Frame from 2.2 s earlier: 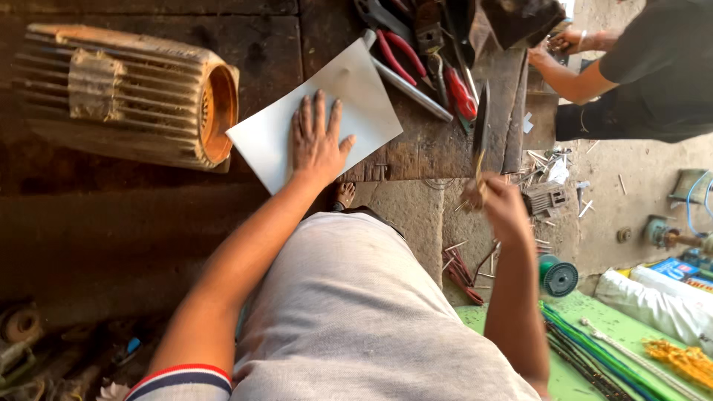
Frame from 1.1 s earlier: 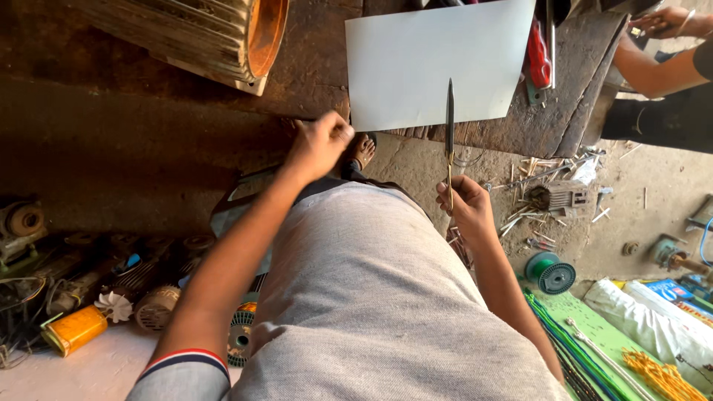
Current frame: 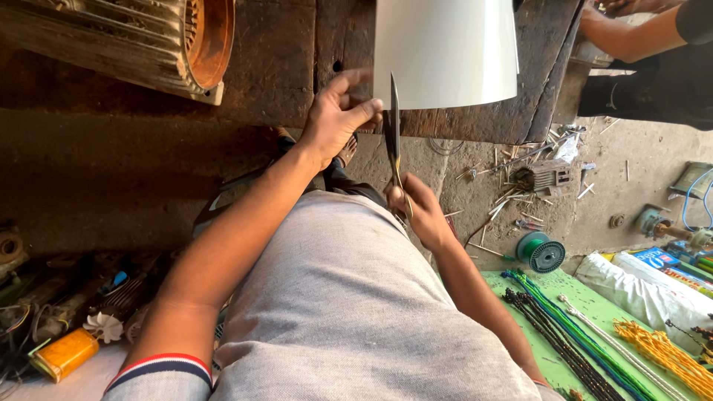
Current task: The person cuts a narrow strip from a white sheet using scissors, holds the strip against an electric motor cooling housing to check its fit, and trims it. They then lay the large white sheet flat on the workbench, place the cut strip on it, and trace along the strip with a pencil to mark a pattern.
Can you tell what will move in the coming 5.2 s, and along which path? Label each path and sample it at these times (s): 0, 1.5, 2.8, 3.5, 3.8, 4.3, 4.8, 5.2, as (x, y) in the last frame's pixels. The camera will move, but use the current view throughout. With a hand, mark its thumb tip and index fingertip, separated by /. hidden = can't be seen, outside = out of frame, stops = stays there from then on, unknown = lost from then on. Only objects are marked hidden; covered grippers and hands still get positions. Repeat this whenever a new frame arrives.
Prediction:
large white sheet: (446, 50) (445, 50) (437, 79) (444, 83) (455, 92) (505, 99) stops
brass-handled scissors: (396, 154) (397, 144) (396, 119) (404, 101) (406, 102) (411, 103) (432, 103) (432, 103)
narrow white strip: hidden hidden hidden hidden hidden (380, 97) (361, 103) (298, 72)
left hand: (376, 105)/(373, 82) (384, 53)/(375, 8) (380, 71)/(376, 24) (386, 80)/(383, 29) (389, 81)/(385, 34) (378, 81)/(374, 50) (354, 98)/(348, 90) (284, 129)/(279, 116)
right hand: (392, 191)/(388, 194) (386, 187)/(388, 193) (385, 163)/(381, 169) (388, 151)/(384, 158) (389, 148)/(384, 157) (404, 133)/(414, 143) (339, 79)/(364, 68) (266, 65)/(270, 51)

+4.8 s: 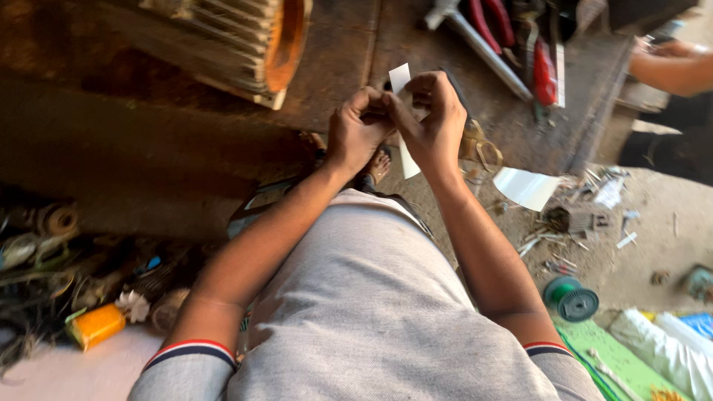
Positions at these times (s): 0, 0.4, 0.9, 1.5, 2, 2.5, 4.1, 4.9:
narrow white strip: (404, 120) (351, 87) (320, 87) (336, 100) (348, 110) (363, 126) (365, 98) (363, 94)
left hand: (398, 115)/(393, 108) (329, 138)/(326, 125) (280, 154)/(278, 147) (274, 151)/(275, 145) (279, 151)/(281, 145) (316, 136)/(319, 131) (282, 155)/(285, 152) (282, 153)/(285, 149)
right hand: (388, 96)/(411, 89) (323, 79)/(329, 67) (289, 72)/(289, 54) (271, 58)/(279, 42) (327, 78)/(328, 65) (327, 111)/(338, 94) (288, 60)/(286, 48) (279, 72)/(281, 47)

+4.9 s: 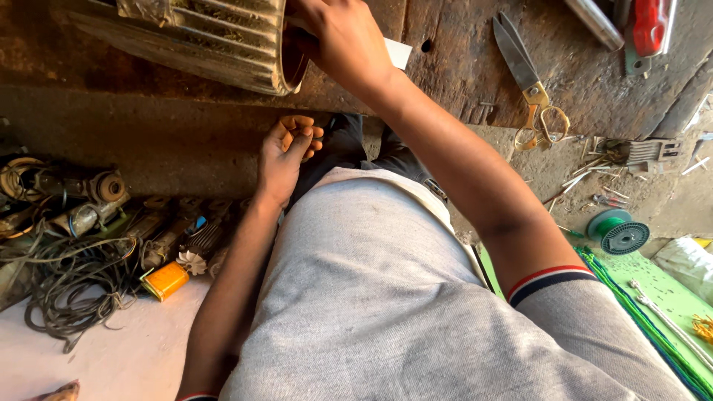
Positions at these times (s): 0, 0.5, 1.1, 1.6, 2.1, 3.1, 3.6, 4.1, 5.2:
narrow white strip: (394, 52) (358, 39) (308, 22) (300, 16) hidden hidden hidden hidden outside
left hand: (308, 130)/(310, 124) (304, 127)/(306, 122) (298, 128)/(301, 121) (284, 135)/(287, 129) (272, 152)/(274, 145) (200, 35)/(196, 19) outside outside (439, 102)/(445, 80)
right hand: (293, 37)/(291, 5) (303, 40)/(303, 11) (315, 36)/(319, 23) (305, 29)/(308, 17) (299, 28)/(298, 8) (482, 49)/(476, 43) (545, 86)/(541, 83) (531, 68)/(528, 67) (446, 121)/(443, 120)

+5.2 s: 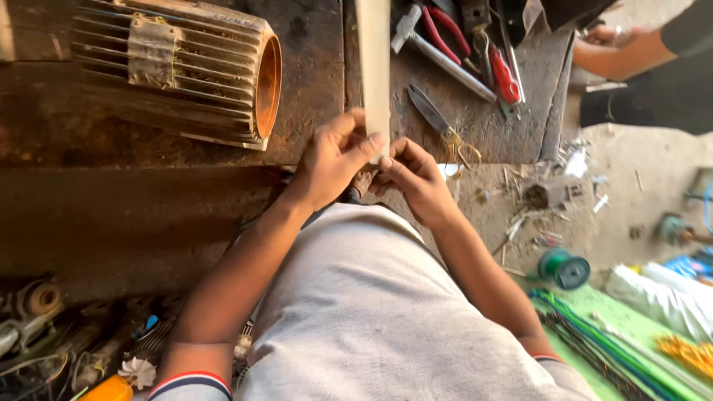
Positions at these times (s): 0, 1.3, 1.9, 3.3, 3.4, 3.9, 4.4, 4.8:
brass-handled scissors: (447, 130) (455, 99) (457, 94) (416, 147) (416, 147) (421, 144) (422, 139) (427, 136)
narrow white strip: (375, 72) (407, 77) (418, 62) (429, 24) (428, 24) (439, 32) (446, 40) (452, 46)
left hand: (381, 139)/(383, 124) (401, 96)/(394, 65) (402, 136)/(401, 98) (417, 60)/outside (416, 60)/outside (428, 73)/outside (433, 86)/(417, 19) (435, 106)/(422, 30)
right hand: (390, 161)/(388, 162) (417, 162)/(415, 143) (413, 154)/(417, 143) (393, 217)/(402, 201) (392, 216)/(402, 200) (396, 213)/(403, 197) (395, 202)/(403, 196) (398, 204)/(407, 193)

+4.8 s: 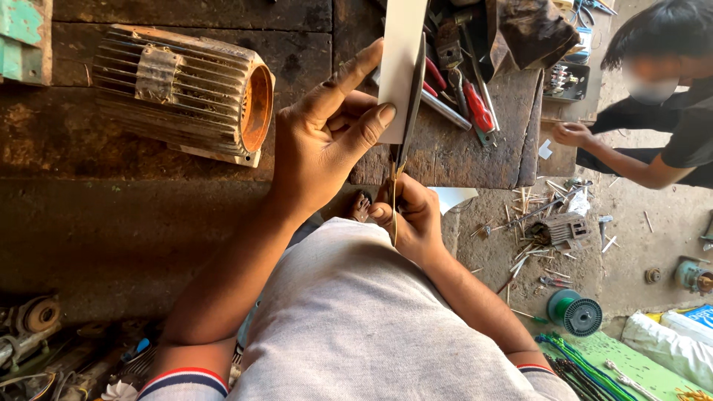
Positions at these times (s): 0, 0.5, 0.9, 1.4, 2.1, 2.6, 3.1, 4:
brass-handled scissors: (399, 154) (384, 172) (390, 172) (390, 175) (390, 171) (398, 176) (413, 173) (417, 150)
narrow white strip: (401, 67) (389, 75) (396, 85) (397, 94) (391, 105) (399, 118) (410, 128) (401, 135)
left hand: (391, 118)/(374, 53) (377, 13)/(375, 8) (380, 50)/(377, 57) (383, 67)/(379, 71) (378, 38)/(379, 25) (390, 61)/(384, 64) (405, 78)/(401, 79) (396, 89)/(392, 93)
right hand: (370, 214)/(383, 207) (367, 220)/(379, 213) (368, 230)/(380, 216) (372, 225)/(377, 212) (367, 222)/(374, 212) (375, 228)/(374, 206) (387, 224)/(380, 197) (388, 190)/(390, 193)

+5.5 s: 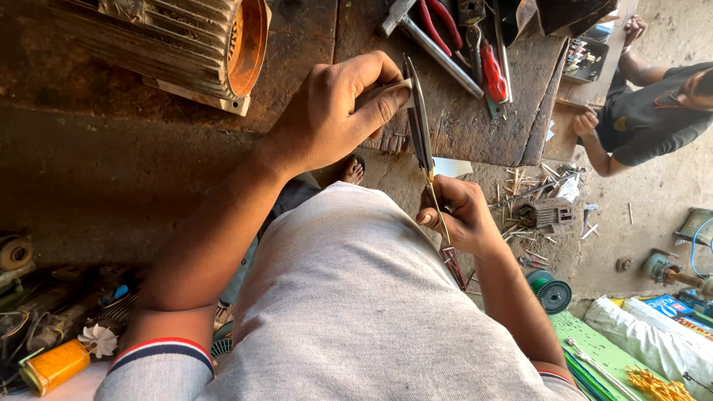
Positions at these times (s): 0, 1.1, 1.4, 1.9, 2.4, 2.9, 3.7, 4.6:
brass-handled scissors: (427, 162) (415, 132) (401, 105) (401, 105) (401, 105) (401, 105) (401, 105) (429, 128)
narrow white strip: (403, 95) (344, 138) (349, 135) (330, 153) (329, 158) (324, 164) (342, 177) (296, 89)
left hand: (406, 95)/(397, 94) (367, 104)/(369, 106) (355, 126)/(354, 119) (334, 148)/(335, 136) (329, 153)/(329, 147) (318, 153)/(319, 145) (348, 169)/(347, 162) (328, 108)/(332, 100)
right hand: (418, 221)/(428, 211) (419, 162)/(428, 165) (406, 134)/(403, 120) (336, 163)/(341, 150) (332, 165)/(343, 160) (327, 160)/(333, 151) (353, 176)/(358, 166) (426, 160)/(420, 153)

